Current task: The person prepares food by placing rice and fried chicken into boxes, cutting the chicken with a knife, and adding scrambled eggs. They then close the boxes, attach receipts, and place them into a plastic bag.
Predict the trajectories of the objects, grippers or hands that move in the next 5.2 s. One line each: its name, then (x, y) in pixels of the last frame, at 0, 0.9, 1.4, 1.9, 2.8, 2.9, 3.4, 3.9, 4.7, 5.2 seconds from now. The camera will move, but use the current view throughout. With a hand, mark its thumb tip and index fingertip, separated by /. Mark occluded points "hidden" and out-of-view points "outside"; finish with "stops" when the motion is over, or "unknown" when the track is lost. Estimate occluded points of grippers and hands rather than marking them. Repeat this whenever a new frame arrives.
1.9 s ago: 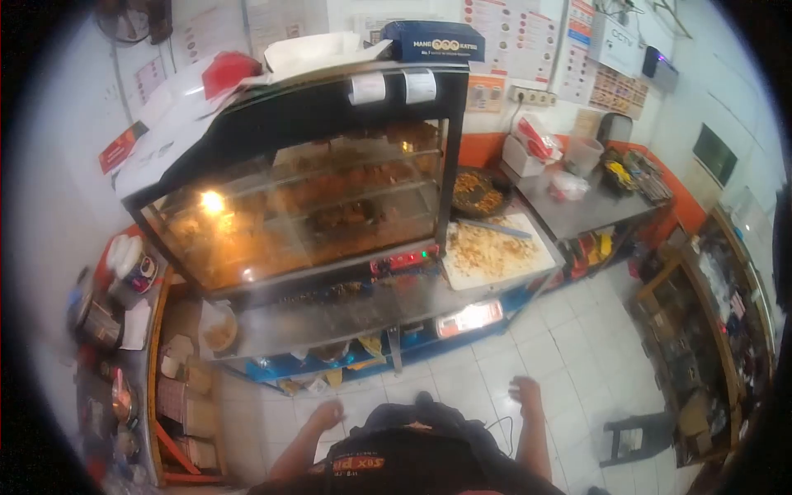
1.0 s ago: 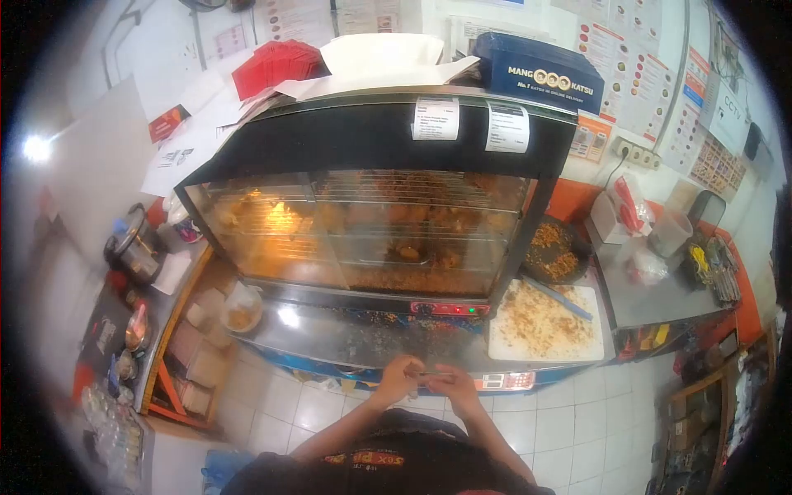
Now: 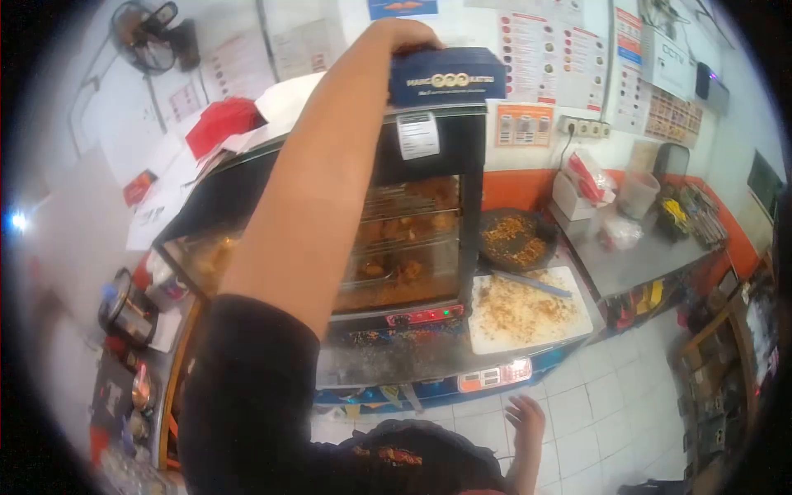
blue and orange takeaway box with white interior: hidden (441, 42) (445, 25) (547, 327) (447, 349) (437, 353) (472, 372) (501, 371) (499, 374) (422, 335)
blue and orange takeaway box with white interior: hidden hidden (449, 33) (581, 309) (557, 326) (550, 316) (533, 311) stops
left hand: (445, 46)/(437, 53) (423, 43)/(431, 38) (437, 29)/(435, 18) (487, 382)/(518, 379) (429, 370)/(431, 365) (420, 377)/(422, 374) (427, 401)/(437, 398) (469, 394)/(481, 394) (468, 364)/(475, 360) (420, 330)/(421, 320)
right hand: (523, 403)/(522, 396) (550, 419)/(549, 415) (546, 420)/(546, 415) (516, 389)/(541, 365) (527, 360)/(530, 347) (530, 358)/(526, 354) (458, 388)/(467, 376) (512, 414)/(532, 399) (464, 416)/(481, 392) (437, 360)/(443, 358)

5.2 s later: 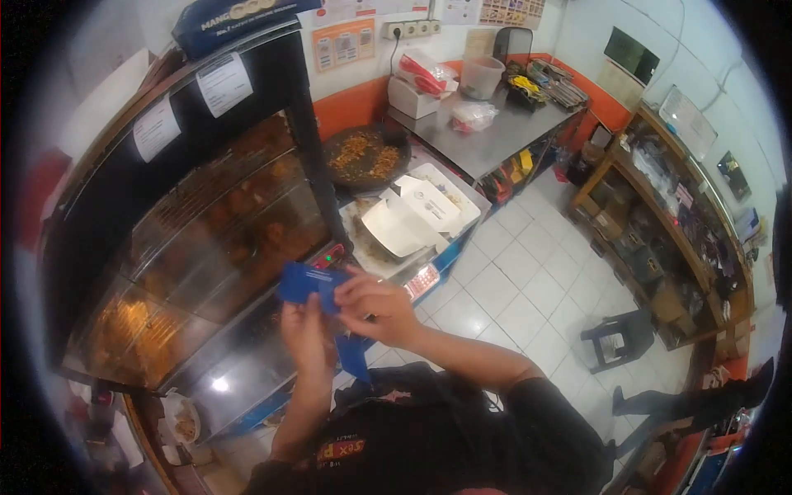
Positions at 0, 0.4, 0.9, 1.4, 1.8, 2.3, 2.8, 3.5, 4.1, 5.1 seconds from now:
blue and orange takeaway box with white interior: (319, 301) (304, 326) (280, 328) (285, 311) (285, 311) (285, 311) (279, 314) stops
blue and orange takeaway box with white interior: (411, 218) (411, 218) (411, 220) (405, 238) (428, 305) (387, 328) (403, 286) (378, 291) (372, 300) (346, 262)
left hand: (314, 296)/(308, 285) (291, 329)/(280, 311) (259, 361)/(256, 362) (353, 318)/(342, 301) (396, 337)/(398, 329) (387, 353)/(393, 352) (335, 326)/(324, 313) (359, 293)/(358, 284) (339, 305)/(332, 295) (286, 416)/(282, 411)
right hand: (349, 320)/(354, 314) (319, 326)/(321, 311) (411, 253)/(422, 266) (416, 266)/(417, 271) (447, 314)/(449, 298) (399, 346)/(393, 338) (436, 311)/(442, 287) (389, 320)/(401, 305) (370, 291)/(371, 273) (385, 287)/(389, 272)

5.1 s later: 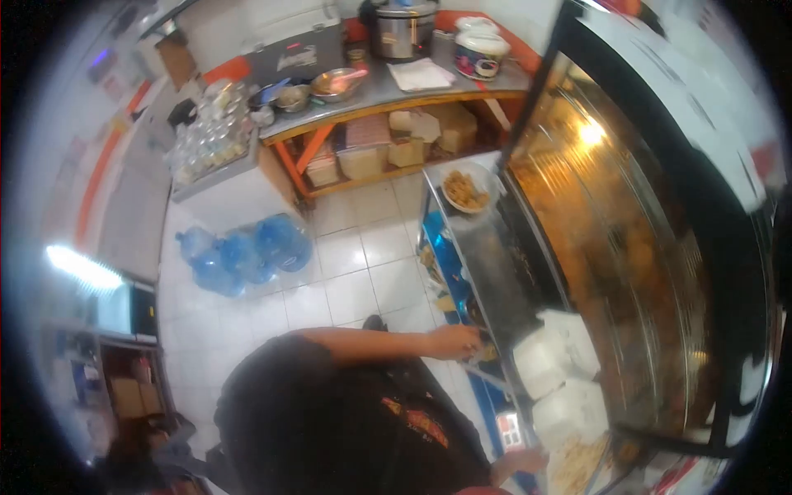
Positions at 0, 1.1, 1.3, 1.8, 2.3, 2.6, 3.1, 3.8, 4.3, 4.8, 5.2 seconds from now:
large steel sauce bowl with pink ladle: (337, 84) (337, 84) (337, 84) (334, 82) (333, 85) (309, 88) stops
white wrapped rice ball: hidden hidden hidden hidden hidden hidden hidden (298, 53) (298, 53) (296, 54) (282, 20)
white wrapped rice ball: hidden hidden hidden hidden hidden hidden hidden (300, 52) (299, 53) (298, 53) (286, 15)
left hand: (474, 354)/(479, 349) (293, 115)/(293, 118) (275, 99)/(273, 105) (279, 110)/(278, 114) (280, 95)/(282, 97) (286, 97)/(286, 99) (264, 57)/(263, 58) (263, 61)/(265, 55) (260, 67)/(260, 62) (263, 65)/(264, 60) (271, 54)/(273, 50)
right hand: (536, 444)/(546, 449) (392, 94)/(396, 94) (367, 85)/(370, 90) (349, 84)/(352, 86) (345, 86)/(349, 87) (317, 90)/(319, 96) (336, 69)/(338, 76) (296, 50)/(299, 49) (288, 61)/(300, 60) (285, 65)/(299, 61) (284, 17)/(289, 22)

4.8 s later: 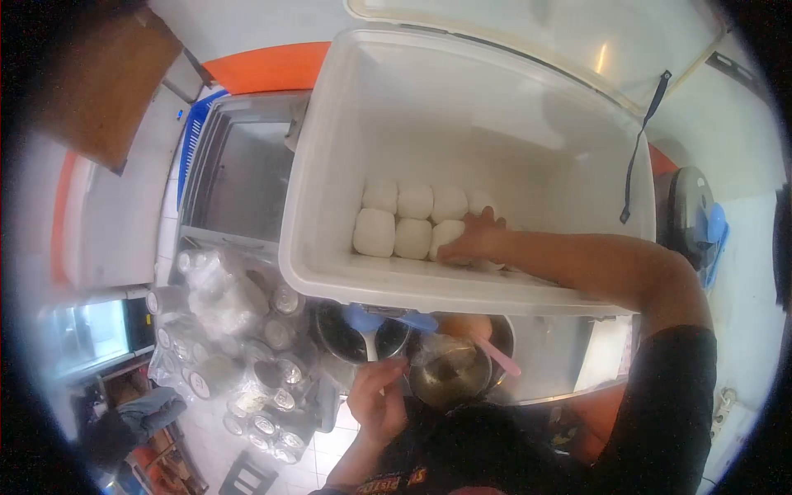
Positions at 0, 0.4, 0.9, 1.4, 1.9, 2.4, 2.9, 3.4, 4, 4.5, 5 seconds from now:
white wrapped rice ball: (485, 254) (575, 274) (526, 470) outside outside outside stops
white wrapped rice ball: (484, 207) (597, 216) (535, 470) outside outside outside stops
left hand: (390, 376)/(396, 369) (436, 404)/(446, 387) (528, 470)/(536, 450) outside outside outside outside outside outside outside outside
right hand: (440, 261)/(472, 219) (598, 273)/(566, 212) (516, 484)/(559, 458) outside outside outside outside outside outside outside outside

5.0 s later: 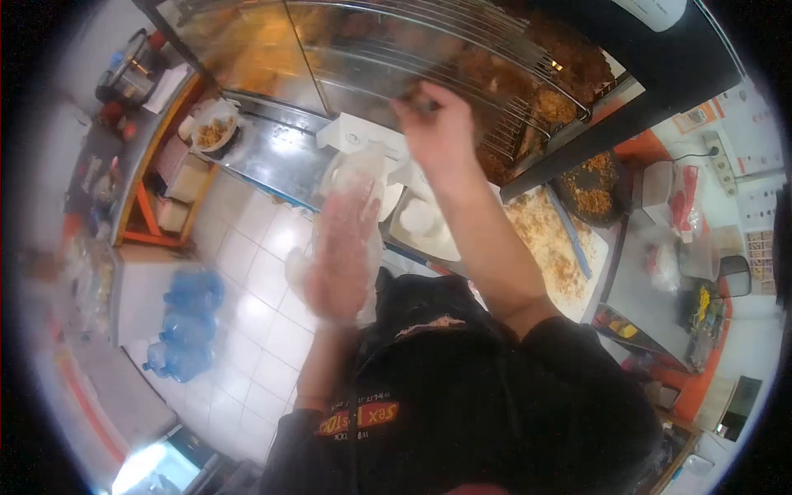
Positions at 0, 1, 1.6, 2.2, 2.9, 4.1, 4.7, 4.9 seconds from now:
sliding glass door: (346, 62) (298, 36) stops
breaded fried chicken cutlet: hidden hidden (492, 37) (534, 236) (532, 224) stops
breaded fried chicken cutlet: hidden hidden hidden hidden hidden (509, 47) (486, 87) (543, 248)
left hand: (306, 273)/(333, 186) (570, 33)/(564, 27) (489, 60)/(467, 25) (533, 241)/(538, 233) (614, 106)/(574, 87) outside (483, 63)/(460, 37) (561, 215)/(547, 199)
right hand: (427, 89)/(417, 82) (539, 251)/(533, 237) (571, 267)/(564, 256) (570, 315)/(566, 307) (562, 280)/(554, 272) (555, 289)/(549, 280) (569, 286)/(575, 278) (583, 278)/(597, 269)

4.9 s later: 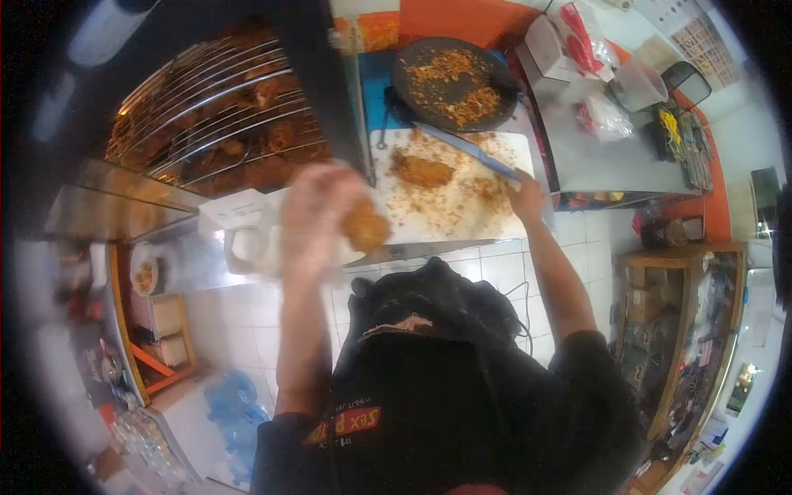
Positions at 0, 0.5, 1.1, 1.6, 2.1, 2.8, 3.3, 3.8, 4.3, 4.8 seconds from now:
breaded fried chicken cutlet: (361, 225) (491, 200) (495, 193) (510, 187) (499, 190) (479, 187) (504, 182) stops
long knife with blue handle: (470, 151) (487, 164) (502, 201) (528, 180) (534, 188) (570, 199) (543, 196) (518, 193) (511, 191) (519, 189)
left hand: (355, 180)/(342, 172) (466, 222)/(474, 211) (487, 208)/(481, 197) (507, 196)/(486, 167) (481, 187)/(471, 167) (474, 192)/(466, 179) (473, 193)/(474, 180) (492, 179)/(507, 161) (481, 173)/(496, 156) (500, 191)/(498, 172)
right hand: (512, 185)/(522, 167) (515, 191)/(515, 184) (525, 231)/(520, 243) (519, 238)/(521, 237) (534, 234)/(532, 238) (559, 237)/(559, 238) (549, 232)/(544, 238) (532, 208)/(530, 221) (523, 211)/(525, 225) (540, 215)/(540, 231)

